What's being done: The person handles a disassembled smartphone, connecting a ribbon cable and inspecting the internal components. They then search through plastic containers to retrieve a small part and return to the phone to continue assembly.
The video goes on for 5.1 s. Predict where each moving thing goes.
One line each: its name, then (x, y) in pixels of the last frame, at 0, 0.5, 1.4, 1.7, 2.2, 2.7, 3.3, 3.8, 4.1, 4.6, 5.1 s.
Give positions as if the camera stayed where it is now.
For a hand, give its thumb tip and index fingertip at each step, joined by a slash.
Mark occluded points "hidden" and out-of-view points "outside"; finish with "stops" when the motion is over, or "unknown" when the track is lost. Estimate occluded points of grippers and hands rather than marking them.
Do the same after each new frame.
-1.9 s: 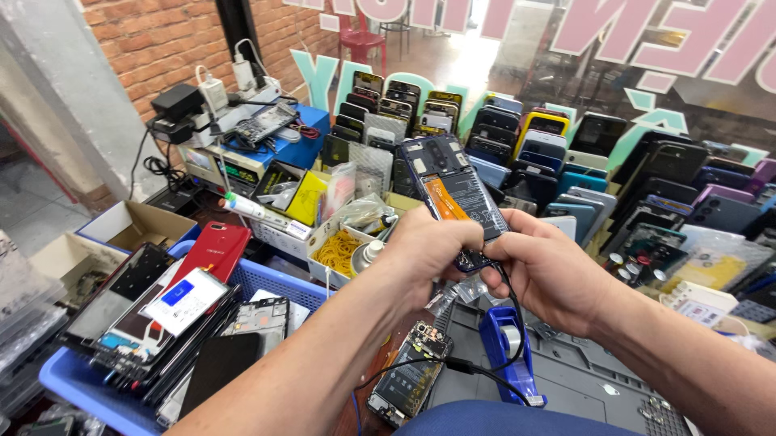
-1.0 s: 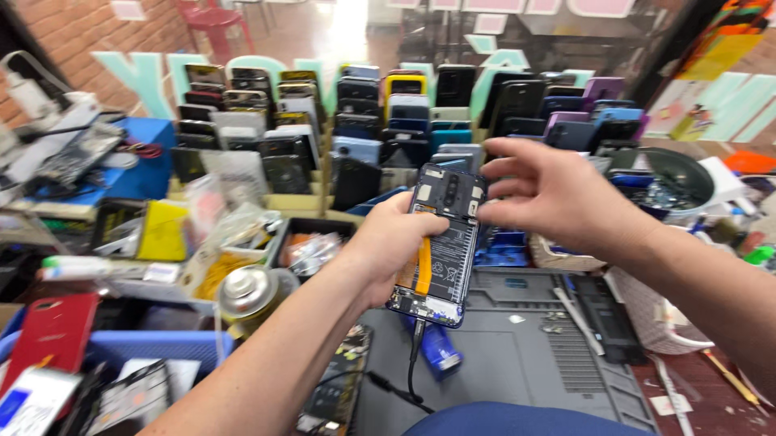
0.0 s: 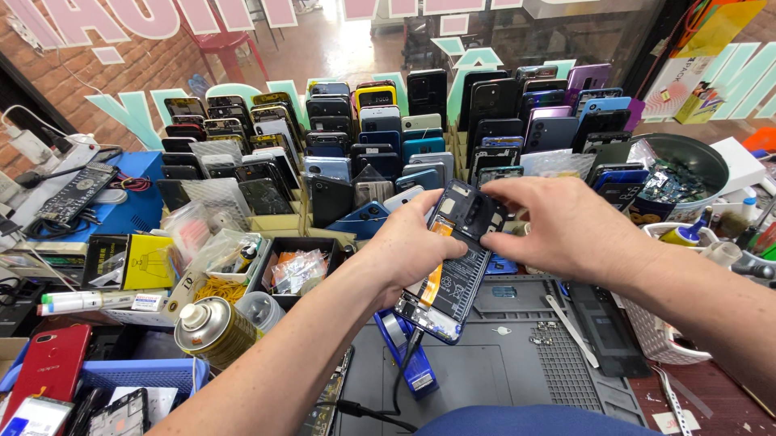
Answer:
opened blue smartphone with orange ribbon cable: (450, 264) (451, 267) (467, 287) (467, 300) (447, 327) (437, 274) (460, 237) (442, 231) (419, 226) (417, 225) (407, 226)
black motherboard cover plate: (470, 213) (474, 218) (529, 216) (536, 242) (546, 290) (528, 359) stops
left hand: (468, 251)/(460, 201) (468, 251)/(469, 209) (483, 263)/(485, 228) (484, 276)/(487, 247) (467, 307)/(473, 277) (452, 250)/(457, 219) (454, 205)/(464, 191) (420, 196)/(440, 184) (391, 195)/(408, 191) (393, 190)/(407, 185) (376, 198)/(392, 193)
right hand: (487, 240)/(485, 187) (496, 238)/(476, 207) (553, 219)/(532, 217) (554, 252)/(538, 250) (568, 306)/(548, 305) (549, 357)/(541, 350) (481, 194)/(471, 178) (437, 196)/(436, 167) (432, 193)/(411, 161) (428, 187)/(409, 169) (417, 185)/(399, 170)

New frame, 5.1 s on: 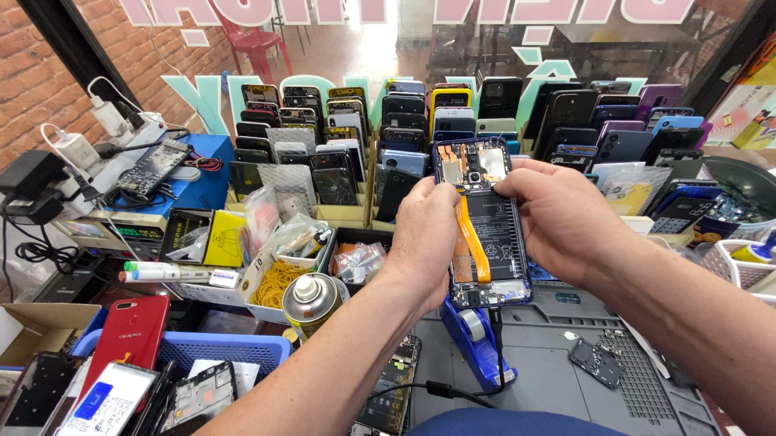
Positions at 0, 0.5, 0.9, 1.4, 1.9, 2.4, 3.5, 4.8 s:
opened blue smartphone with orange ribbon cable: (483, 223) (470, 216) (462, 204) (463, 225) (473, 232) stops
left hand: (454, 193)/(469, 189) (455, 188)/(456, 178) (443, 174)/(445, 168) (438, 198)/(450, 188) (445, 200)/(460, 196) (438, 204)/(454, 201) (439, 198)/(456, 188) (438, 201)/(454, 198)
right hand: (498, 182)/(478, 167) (474, 174)/(454, 163) (461, 166)/(442, 153) (461, 192)/(450, 175) (457, 199)/(451, 177) (450, 199)/(449, 181) stops

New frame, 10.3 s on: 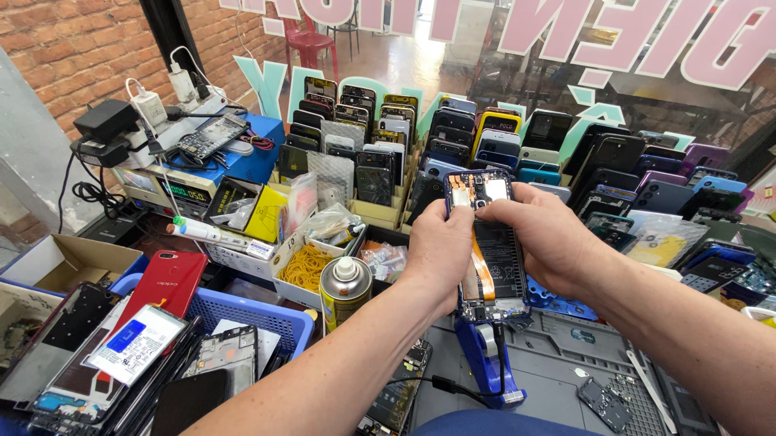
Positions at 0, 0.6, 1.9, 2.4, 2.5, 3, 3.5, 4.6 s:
opened blue smartphone with orange ribbon cable: (489, 247) (489, 246) (488, 246) (488, 235) (494, 235) (499, 233) (498, 233) (487, 228)
left hand: (468, 207)/(476, 214) (468, 205)/(478, 211) (466, 207)/(477, 214) (473, 223)/(482, 200) (476, 221)/(487, 197) (468, 212)/(490, 194) (469, 207)/(490, 197) (464, 207)/(479, 195)
right hand: (482, 211)/(474, 201) (482, 210)/(474, 200) (480, 211)/(473, 201) (502, 206)/(485, 190) (503, 211)/(488, 198) (513, 209)/(501, 205) (511, 205)/(505, 211) (504, 212)/(490, 212)

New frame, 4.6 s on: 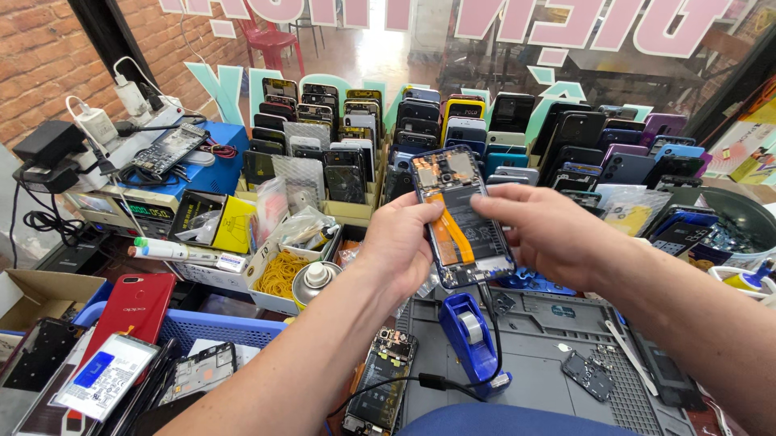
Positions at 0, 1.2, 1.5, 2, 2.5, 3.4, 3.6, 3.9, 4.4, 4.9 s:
left hand: (437, 199)/(451, 185) (422, 184)/(450, 182) (447, 194)/(454, 182) (451, 190)/(465, 189) (449, 194)/(460, 197) (441, 193)/(450, 196) stops
right hand: (476, 200)/(464, 201) (465, 232)/(463, 239) (462, 230)/(458, 240) (477, 204)/(470, 196) (472, 210)/(464, 204) (465, 208)/(457, 203) (465, 208)/(457, 203) (465, 208)/(456, 202) (465, 207)/(457, 203) (467, 199)/(458, 197)

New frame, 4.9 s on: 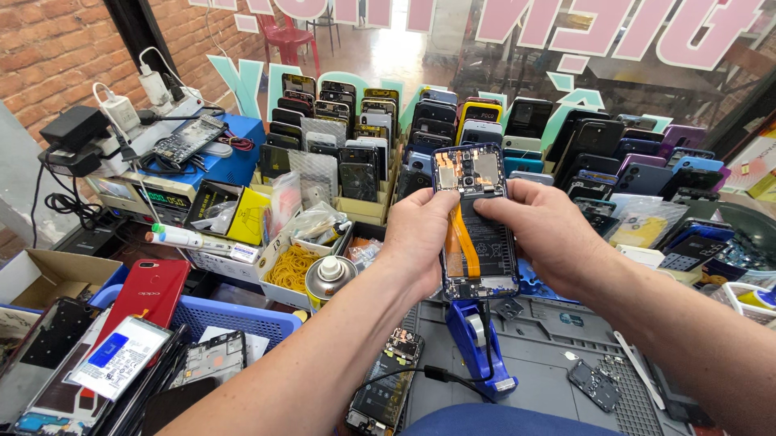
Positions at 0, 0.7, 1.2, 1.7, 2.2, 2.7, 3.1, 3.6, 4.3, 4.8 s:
opened blue smartphone with orange ribbon cable: (475, 222) (479, 220) (476, 222) (475, 223) (470, 222) (477, 237) (492, 253) (519, 271) (532, 265) (529, 254)
left hand: (456, 192)/(466, 191) (459, 193)/(471, 188) (456, 197)/(469, 192) (453, 191)/(463, 192) (447, 190)/(459, 191) (458, 203)/(469, 206) (475, 218)/(485, 223) (505, 231)/(515, 239) (519, 231)/(521, 214) (519, 218)/(528, 216)
right hand: (480, 202)/(470, 199) (486, 199)/(473, 195) (493, 193)/(481, 194) (490, 197)/(477, 199) (483, 195)/(472, 200) (488, 208)/(477, 214) (509, 219)/(499, 225) (533, 233)/(519, 237) (540, 234)/(536, 212) (529, 219)/(528, 201)

